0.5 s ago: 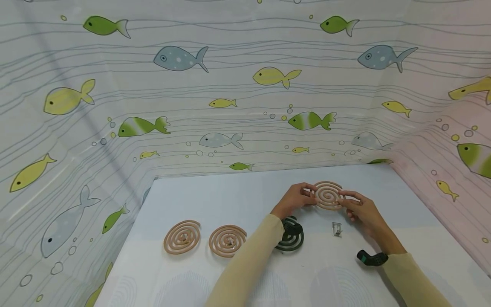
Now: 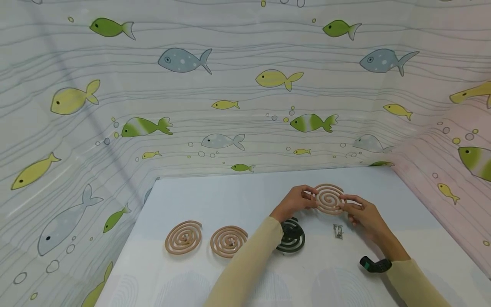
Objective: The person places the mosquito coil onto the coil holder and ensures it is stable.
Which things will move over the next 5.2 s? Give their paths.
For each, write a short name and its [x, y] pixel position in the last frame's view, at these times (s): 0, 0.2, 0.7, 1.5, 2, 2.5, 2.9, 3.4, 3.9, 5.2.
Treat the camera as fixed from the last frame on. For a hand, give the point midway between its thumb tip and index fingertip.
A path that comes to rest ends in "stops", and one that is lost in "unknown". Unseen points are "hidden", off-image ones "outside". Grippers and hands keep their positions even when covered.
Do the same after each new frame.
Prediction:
tan spiral mosquito coil: [329, 199] [329, 200] [330, 203] [334, 209] [337, 215] [338, 219] [340, 222] [341, 226] stops
left hand: [315, 200] [315, 201] [316, 204] [322, 211] [324, 217] [327, 219] [330, 223] [333, 227] stops
right hand: [337, 201] [337, 202] [337, 206] [342, 213] [343, 217] [344, 221] [345, 225] [347, 228] [349, 233] [345, 231]

